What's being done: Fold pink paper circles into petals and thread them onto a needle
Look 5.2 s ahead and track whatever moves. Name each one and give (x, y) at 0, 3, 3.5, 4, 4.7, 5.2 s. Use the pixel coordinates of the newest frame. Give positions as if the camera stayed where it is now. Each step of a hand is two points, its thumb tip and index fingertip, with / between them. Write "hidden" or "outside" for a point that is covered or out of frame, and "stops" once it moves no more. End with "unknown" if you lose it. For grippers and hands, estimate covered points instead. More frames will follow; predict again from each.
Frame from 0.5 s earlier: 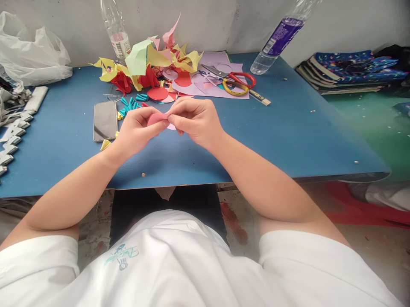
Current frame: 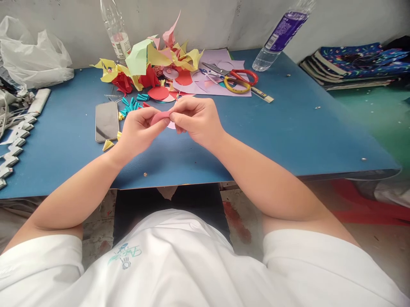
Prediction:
right hand: (162, 115)/(168, 122) (159, 118)/(168, 121) (156, 125)/(172, 124) (161, 119)/(163, 122) (156, 119)/(169, 120) (156, 116)/(173, 119)

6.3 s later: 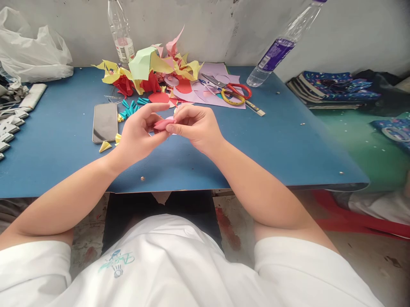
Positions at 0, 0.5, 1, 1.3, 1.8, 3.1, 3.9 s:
pink paper circle: (163, 125) (161, 122) (162, 124) (163, 123) (164, 126) (170, 119) (172, 119)
long thin needle: (176, 108) (176, 105) (176, 108) (177, 106) (209, 86) (183, 103) hidden
left hand: (177, 133)/(167, 114) (175, 131)/(166, 108) (172, 134)/(170, 108) (176, 132)/(167, 109) (171, 136)/(169, 119) (181, 132)/(174, 128) (173, 132)/(172, 130)
right hand: (159, 133)/(172, 130) (158, 128)/(167, 129) (158, 128)/(172, 130) (159, 128)/(172, 128) (202, 83)/(195, 95) (164, 118)/(175, 119) (163, 125)/(176, 117)

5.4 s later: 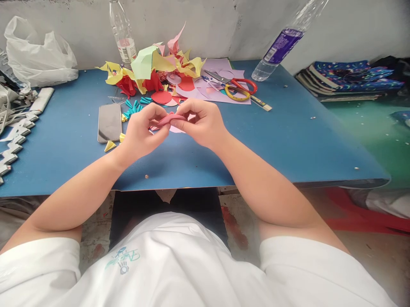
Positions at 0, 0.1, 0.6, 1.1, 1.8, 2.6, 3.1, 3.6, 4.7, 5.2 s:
long thin needle: hidden hidden (188, 117) hidden hidden hidden hidden hidden (179, 106) (184, 100)
right hand: (160, 124)/(176, 124) (162, 122)/(176, 122) (194, 79)/(190, 116) (169, 105)/(180, 116) (163, 116)/(176, 118) (163, 114)/(176, 117) (164, 130)/(174, 124) (163, 130)/(174, 126) (167, 125)/(179, 128) (162, 120)/(175, 122)

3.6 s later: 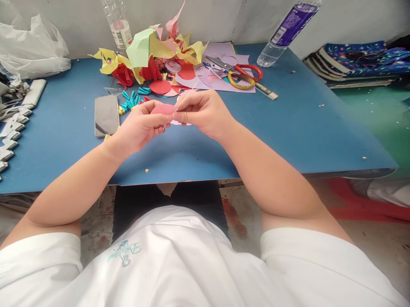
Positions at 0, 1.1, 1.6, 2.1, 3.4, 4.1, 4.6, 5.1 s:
long thin needle: hidden (178, 95) (183, 88) (185, 90) (180, 90) stops
right hand: (162, 122)/(173, 118) (166, 116)/(178, 119) (160, 111)/(174, 113) (164, 111)/(180, 113) (163, 113)/(174, 111) (166, 110)/(176, 113) stops

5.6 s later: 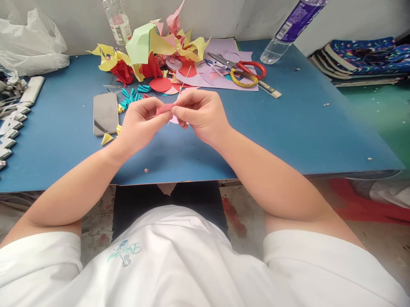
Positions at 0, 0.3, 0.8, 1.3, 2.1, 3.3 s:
pink paper circle: (165, 109) (166, 110) (164, 113) (165, 113) (166, 116) (168, 124)
long thin needle: (181, 89) (183, 87) (180, 90) hidden hidden (185, 102)
left hand: (179, 114)/(167, 119) (183, 115)/(167, 121) (181, 118)/(169, 124) (175, 120)/(167, 125) (176, 122)/(168, 126) (175, 132)/(171, 133)
right hand: (162, 111)/(175, 113) (163, 112)/(177, 114) (159, 115)/(174, 113) (158, 113)/(172, 116) (160, 121)/(173, 118) (169, 127)/(171, 125)

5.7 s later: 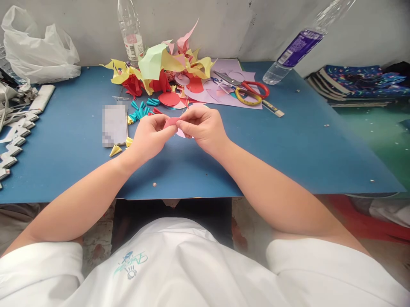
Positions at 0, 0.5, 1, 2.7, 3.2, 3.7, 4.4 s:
left hand: (183, 129)/(170, 135) (178, 131)/(161, 130) (182, 132)/(164, 134) unknown

